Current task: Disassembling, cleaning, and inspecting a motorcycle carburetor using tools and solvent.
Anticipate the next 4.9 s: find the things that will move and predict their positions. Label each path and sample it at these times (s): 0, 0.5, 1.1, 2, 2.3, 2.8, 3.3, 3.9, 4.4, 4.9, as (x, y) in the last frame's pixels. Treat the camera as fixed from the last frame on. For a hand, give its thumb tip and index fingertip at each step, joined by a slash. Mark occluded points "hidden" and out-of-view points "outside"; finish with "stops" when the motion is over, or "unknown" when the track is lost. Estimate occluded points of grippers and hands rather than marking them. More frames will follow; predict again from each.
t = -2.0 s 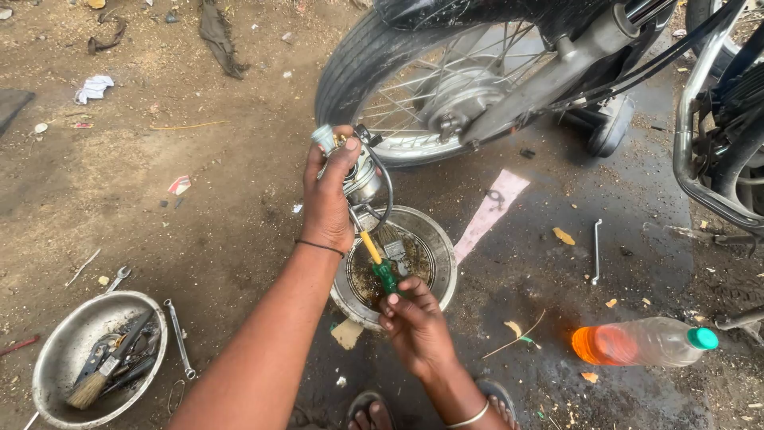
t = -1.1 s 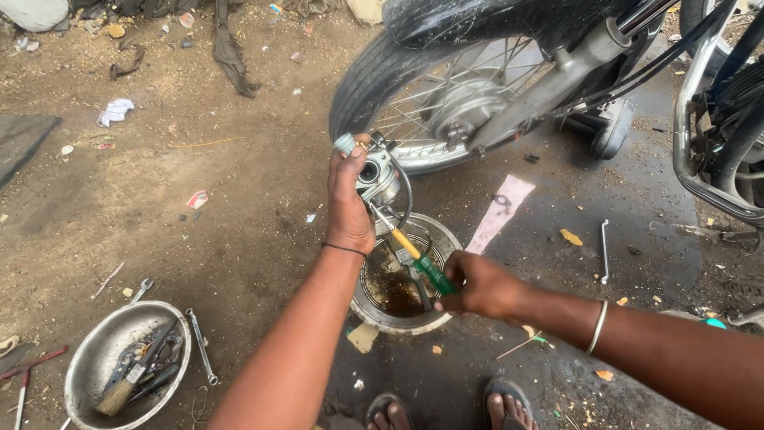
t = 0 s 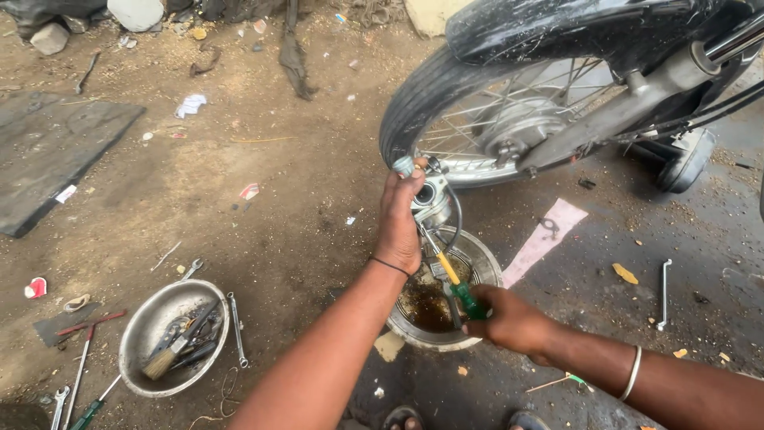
silver carburetor body: (425, 186) (426, 185) (426, 183) (425, 183) (424, 184) (425, 181) (411, 174) (415, 175) (409, 173) (403, 170)
green and yellow screwdriver: (456, 283) (457, 281) (455, 280) (459, 280) (451, 277) (449, 272) (459, 275) (470, 259) (473, 256) (509, 205)
metal float bowl with drain hose: (438, 211) (440, 210) (439, 208) (437, 209) (435, 209) (436, 207) (427, 202) (430, 201) (425, 203) (412, 198)
left hand: (416, 176)/(423, 161) (419, 173)/(425, 159) (419, 171)/(422, 155) (419, 168)/(423, 156) (417, 168)/(421, 154) (418, 166)/(423, 153) (421, 160)/(410, 152) (430, 167)/(413, 152) (427, 168)/(408, 156) (392, 149)/(406, 146)
right hand: (460, 331)/(462, 305) (460, 334)/(458, 309) (475, 335)/(459, 309) (462, 332)/(469, 311) (469, 327)/(459, 313) (469, 320)/(462, 300) (477, 320)/(484, 308) (480, 301)/(494, 285) (485, 300)/(494, 291) (501, 262)/(506, 244)

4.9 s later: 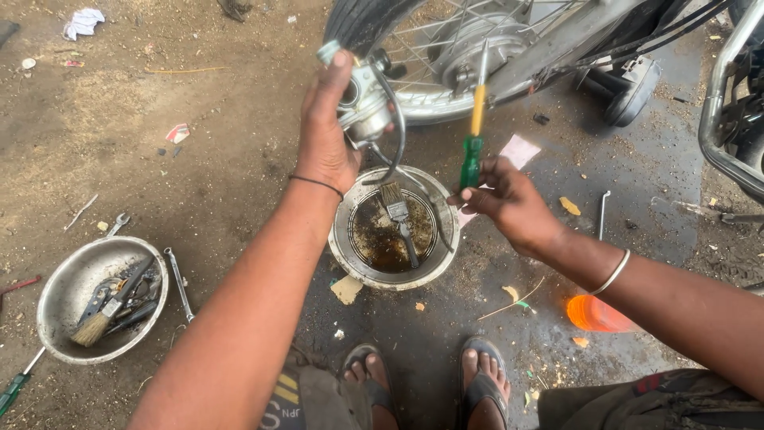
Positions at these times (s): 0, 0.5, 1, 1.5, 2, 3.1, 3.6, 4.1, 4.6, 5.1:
silver carburetor body: (359, 91) (404, 114) (395, 97) (375, 64) (343, 57) (340, 44) (339, 55) (340, 39) (324, 42) (340, 52)
green and yellow screwdriver: (475, 134) (481, 106) (468, 72) (481, 63) (427, 192) (427, 191) (443, 175) (454, 175) (457, 156) (455, 162)
metal float bowl with drain hose: (371, 124) (407, 154) (398, 134) (390, 110) (371, 106) (367, 90) (371, 99) (378, 89) (368, 86) (380, 97)
left hand: (344, 60)/(361, 63) (385, 102)/(413, 66) (347, 64)/(386, 96) (406, 107)/(398, 83) (351, 68)/(368, 63) (341, 67)/(364, 46) (361, 70)/(360, 63) (366, 54)/(363, 41) (352, 48)/(356, 44) (382, 59)/(320, 32)
right hand: (466, 195)/(471, 176) (441, 147)/(444, 129) (419, 115)/(433, 105) (457, 99)/(446, 71) (443, 212)/(422, 189) (449, 200)/(412, 173) (447, 202)/(442, 145) (487, 193)/(453, 167) (499, 152)/(467, 145) (451, 191)/(452, 162)

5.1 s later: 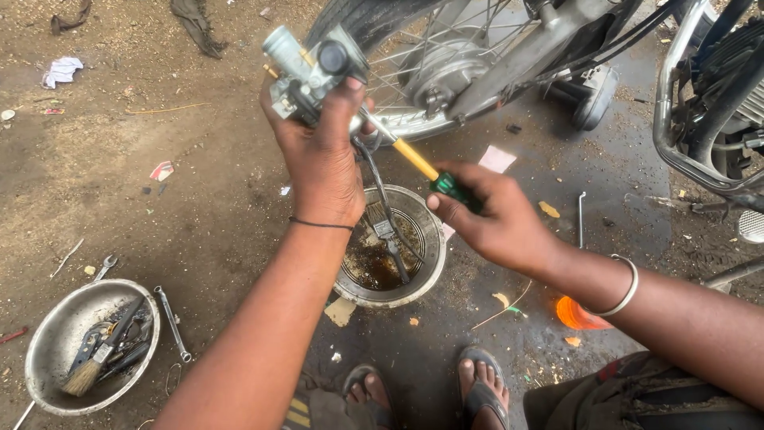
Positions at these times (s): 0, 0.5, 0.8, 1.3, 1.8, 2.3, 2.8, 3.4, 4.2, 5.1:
silver carburetor body: (315, 81) (364, 89) (369, 90) (395, 111) (379, 108) (377, 110) (373, 110) (374, 108) (386, 115) (390, 116)
green and yellow screwdriver: (434, 177) (421, 206) (420, 208) (426, 224) (438, 225) (442, 205) (432, 210) (434, 212) (424, 218) (425, 219)
left hand: (355, 86)/(294, 63) (403, 112)/(342, 59) (404, 113)/(342, 64) (423, 137)/(372, 77) (410, 126)/(359, 81) (406, 123)/(352, 88) (402, 119)/(352, 89) (403, 121)/(353, 91) (414, 130)/(360, 91) (417, 136)/(366, 92)
right hand: (433, 205)/(432, 177) (414, 226)/(428, 202) (421, 221)/(398, 210) (392, 245)/(416, 228) (431, 178)/(414, 205) (420, 178)/(431, 178) (427, 183)/(406, 186) (431, 183)/(409, 188) (407, 205)/(425, 194) (407, 215)/(405, 202)

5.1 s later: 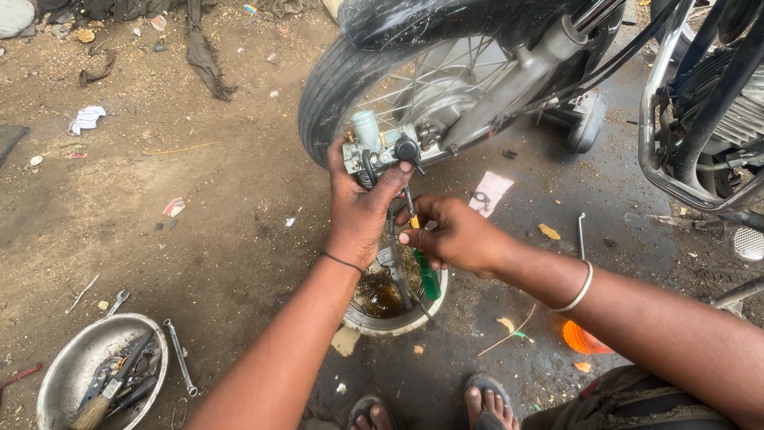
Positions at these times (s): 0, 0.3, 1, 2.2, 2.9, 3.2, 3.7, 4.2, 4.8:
silver carburetor body: (380, 150) (389, 154) (380, 155) (347, 147) (375, 146) (390, 150) (415, 162) (387, 143) (351, 169)
green and yellow screwdriver: (419, 245) (420, 240) (428, 249) (431, 251) (442, 219) (438, 219) (449, 238) (449, 226) (450, 228)
metal float bowl with drain hose: hidden hidden hidden (368, 175) (388, 182) (402, 187) (402, 192) (403, 196) (404, 202)
left hand: (405, 168)/(357, 129) (416, 174)/(369, 133) (407, 173)/(361, 134) (374, 151)/(326, 136) (390, 161)/(343, 134) (403, 173)/(360, 131) (415, 191)/(397, 135) (387, 163)/(365, 125) (328, 143)/(347, 157)
right hand: (401, 242)/(400, 228) (419, 240)/(408, 235) (403, 231)/(413, 244) (397, 241)/(403, 236) (399, 206)/(402, 191) (390, 209)/(401, 185) (406, 215)/(410, 197) (405, 224)/(403, 187) (408, 232)/(406, 193)

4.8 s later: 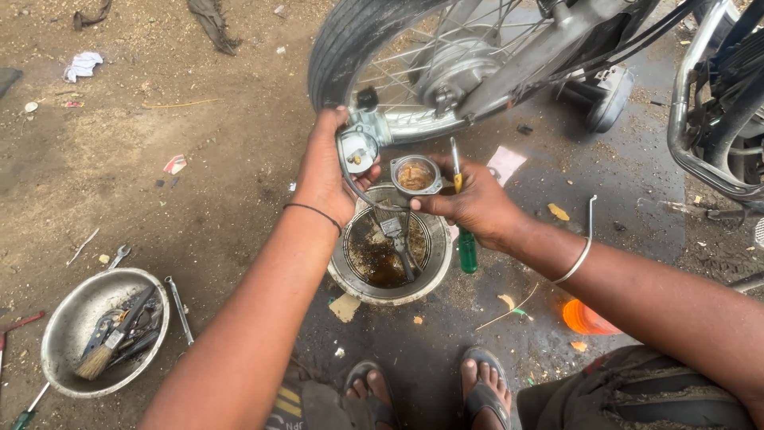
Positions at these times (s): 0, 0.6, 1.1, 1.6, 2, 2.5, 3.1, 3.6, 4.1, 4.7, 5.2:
silver carburetor body: (362, 136) (319, 263) (298, 362) (295, 378) (304, 367) (304, 370) (300, 381) (305, 380) (307, 380) (311, 364) (314, 350)
green and yellow screwdriver: (461, 205) (489, 212) (498, 208) (516, 220) (509, 241) (437, 268) (417, 267) (418, 270) (420, 265) hidden hidden
metal float bowl with drain hose: (415, 176) (443, 185) (448, 179) (471, 220) (470, 234) (415, 259) (384, 240) (379, 242) (390, 230) (393, 240) (392, 239)
left hand: (340, 106)/(359, 123) (334, 245)/(327, 254) (317, 359)/(308, 347) (307, 376)/(305, 355) (313, 366)/(312, 341) (318, 365)/(316, 337) (319, 380)/(316, 349) (323, 379)/(318, 344) (323, 380)/(319, 338) (318, 371)/(315, 333) (309, 378)/(321, 329)
right hand: (417, 206)/(418, 166) (446, 216)/(443, 173) (453, 215)/(449, 172) (484, 253)/(465, 204) (480, 265)/(464, 223) (421, 283)/(419, 253) (390, 258)/(392, 233) (391, 257)/(393, 245) (396, 247)/(407, 221) (398, 254)/(404, 240) (379, 293)/(382, 272)

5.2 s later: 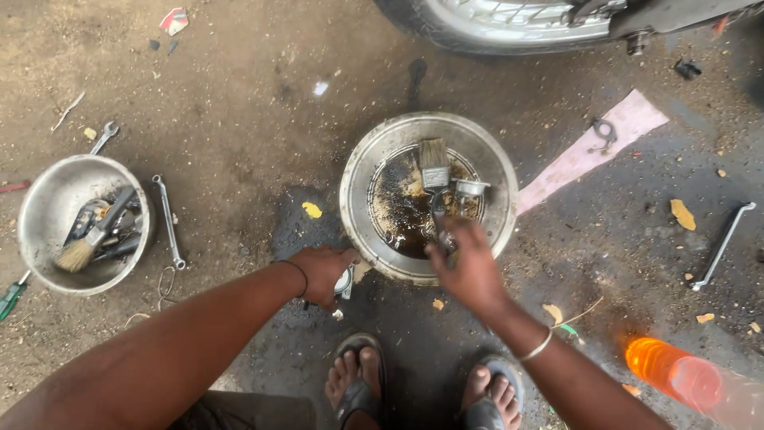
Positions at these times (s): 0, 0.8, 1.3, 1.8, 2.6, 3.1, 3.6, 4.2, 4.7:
silver carburetor body: (343, 282) (331, 279) (335, 280) (343, 265) (561, 282) (582, 252) (580, 226) (535, 258) (502, 266)
left hand: (332, 311)/(354, 259) (323, 310)/(348, 252) (326, 312)/(349, 241) (322, 305)/(364, 207) unknown
right hand: (431, 248)/(442, 220) (390, 363)/(386, 310) (332, 303)/(357, 249) (345, 288)/(367, 223) (541, 358)/(618, 205) (555, 329)/(627, 203) (576, 292)/(617, 176) (526, 331)/(587, 195) (502, 340)/(530, 219)

